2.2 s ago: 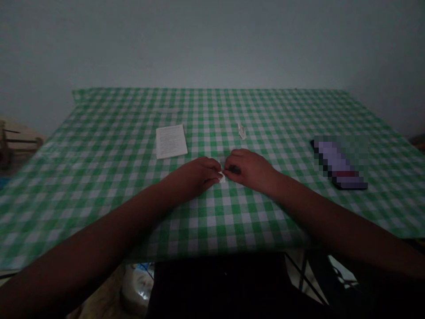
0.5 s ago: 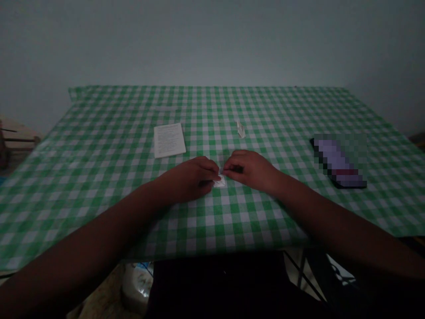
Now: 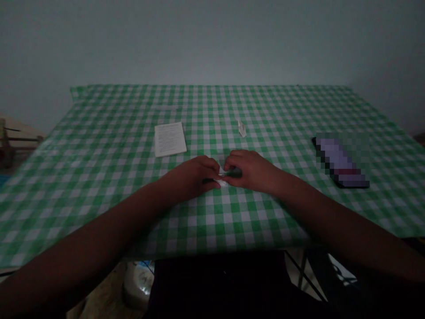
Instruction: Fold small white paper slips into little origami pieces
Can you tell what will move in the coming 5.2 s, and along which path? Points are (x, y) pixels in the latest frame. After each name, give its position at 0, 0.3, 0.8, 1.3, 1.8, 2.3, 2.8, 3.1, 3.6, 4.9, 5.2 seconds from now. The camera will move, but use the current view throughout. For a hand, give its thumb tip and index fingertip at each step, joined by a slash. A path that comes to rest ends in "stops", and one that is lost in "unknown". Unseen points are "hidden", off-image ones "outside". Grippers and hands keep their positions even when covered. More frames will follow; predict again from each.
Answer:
small white folded paper boat: (221, 180) (221, 180) (217, 176) (216, 164) (222, 164) (223, 167) (220, 154) (222, 152) (224, 161) (215, 164) (215, 163)
left hand: (221, 186)/(225, 184) (219, 185)/(223, 183) (220, 183)/(224, 174) (224, 169)/(216, 160) (223, 165)/(221, 166) (224, 166)/(220, 169) (211, 151)/(208, 152) (210, 150)/(206, 152) (210, 165)/(215, 165) (198, 177)/(214, 169) (198, 180)/(215, 169)
right hand: (223, 180)/(226, 173) (228, 191)/(225, 174) (227, 176)/(225, 176) (221, 174)/(218, 170) (222, 167)/(223, 167) (222, 164)/(224, 166) (231, 155)/(233, 158) (234, 152)/(238, 155) (233, 160)/(232, 157) (227, 177)/(215, 172) (226, 178)/(213, 170)

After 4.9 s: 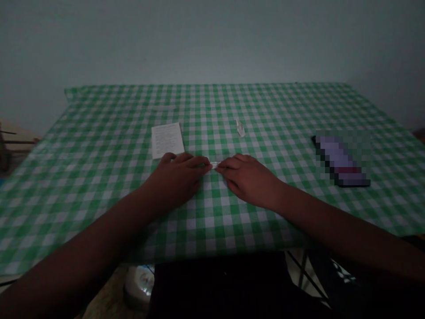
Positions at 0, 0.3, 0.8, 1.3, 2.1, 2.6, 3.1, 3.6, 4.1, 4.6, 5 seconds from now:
small white folded paper boat: (214, 166) (215, 164) (218, 165) (219, 165) (218, 162) (219, 162) (216, 164) (218, 167) (214, 160) (209, 155) (209, 150)
small white folded paper boat: (240, 128) (240, 128) (240, 128) (240, 128) (240, 128) (240, 128) (240, 128) (240, 128) (240, 128) (232, 140) (231, 146)
left hand: (197, 179)/(213, 170) (197, 182)/(214, 170) (195, 182)/(213, 172) (202, 183)/(213, 172) (203, 180)/(211, 170) (202, 179)/(212, 169) (203, 172)/(201, 171) (216, 172)/(217, 166) (210, 166)/(211, 161) (205, 163)/(204, 160) (206, 157)/(202, 158)
right hand: (226, 178)/(215, 173) (225, 180)/(213, 171) (230, 178)/(222, 169) (240, 167)/(237, 160) (229, 173)/(223, 159) (230, 173)/(224, 160) (228, 171)/(223, 161) (226, 167)/(219, 163) (238, 148)/(240, 133) (235, 154)/(232, 143) (236, 148)/(233, 140)

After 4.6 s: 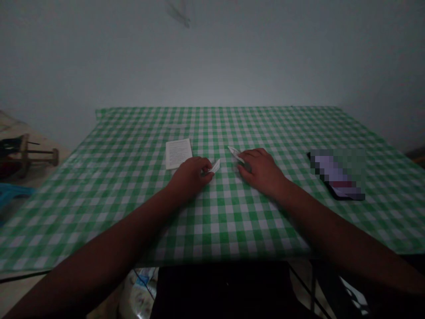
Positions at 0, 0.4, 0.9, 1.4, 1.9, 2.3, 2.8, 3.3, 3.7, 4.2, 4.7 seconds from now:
small white folded paper boat: (235, 154) (234, 159) (226, 174) (221, 180) (221, 181) (219, 180) (223, 173) (229, 172) stops
left hand: (211, 174)/(210, 172) (213, 168)/(209, 170) (212, 165)/(210, 168) (213, 166)/(210, 169) (212, 169)/(210, 172) (212, 170)/(211, 173) (213, 167)/(210, 169) (217, 172)/(215, 168) (219, 176)/(219, 168) stops
right hand: (238, 166)/(235, 157) (239, 161)/(236, 154) (228, 176)/(223, 167) (229, 174)/(226, 170) (217, 195)/(223, 174) (214, 197)/(220, 173) (217, 188)/(221, 165) (224, 185)/(222, 163) stops

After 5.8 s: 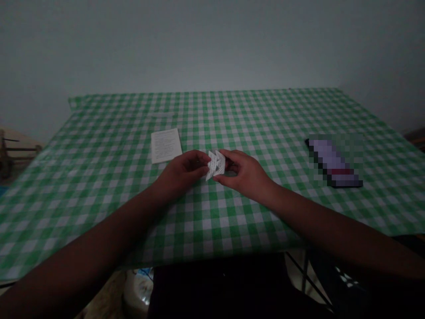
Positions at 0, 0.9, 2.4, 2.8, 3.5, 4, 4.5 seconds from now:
left hand: (210, 170)/(210, 163) (211, 171)/(212, 164) (212, 172)/(213, 168) (212, 174)/(214, 170) (214, 172)/(208, 157) (209, 170)/(212, 166) (204, 164)/(207, 159)
right hand: (214, 179)/(213, 153) (219, 168)/(213, 152) (218, 168)/(217, 160) (216, 172)/(209, 162) (215, 177)/(209, 157) (222, 173)/(212, 163) (228, 164)/(224, 163)

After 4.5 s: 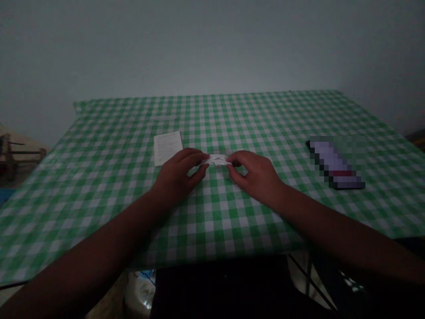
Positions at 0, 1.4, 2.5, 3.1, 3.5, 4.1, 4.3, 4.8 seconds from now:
small white folded paper boat: (217, 160) (219, 163) (214, 162) (212, 164) (217, 170) (220, 172) (221, 171) (223, 170)
small white folded paper boat: (218, 159) (219, 162) (214, 162) (213, 162) (218, 168) (222, 169) stops
left hand: (206, 166)/(209, 161) (210, 169)/(215, 166) (207, 160)/(205, 166) (212, 173)/(210, 153) (212, 173)/(206, 173) (214, 176)/(211, 175) (215, 177)/(213, 171) (209, 171)/(208, 171)
right hand: (230, 166)/(226, 166) (229, 167)/(222, 167) (225, 167)/(221, 166) (224, 171)/(224, 173) (224, 173)/(227, 174) (222, 179)/(219, 171) (221, 179)/(216, 169) (223, 175)/(218, 167)

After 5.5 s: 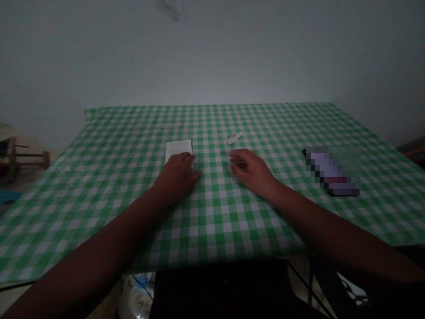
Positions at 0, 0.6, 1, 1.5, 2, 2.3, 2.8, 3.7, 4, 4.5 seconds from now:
white printed paper sheet: (179, 149) (209, 170) (215, 175) (215, 170) (216, 168) (215, 168) (212, 171) (213, 171) (213, 171) (214, 175)
left hand: (200, 172)/(198, 160) (212, 184)/(216, 186) (208, 177)/(211, 178) (205, 170)/(207, 163) (198, 183)/(214, 173) (199, 183)/(212, 179) (214, 185)/(209, 164) (208, 185)/(209, 163) (208, 185)/(209, 163) (215, 186)/(210, 170)
right hand: (232, 166)/(228, 156) (224, 180)/(220, 175) (225, 180)/(228, 176) (220, 199)/(208, 178) (223, 191)/(215, 172) (225, 188)/(219, 181) (220, 187)/(214, 170) (221, 187)/(215, 170) (222, 188)/(217, 170) (214, 201)/(219, 171)

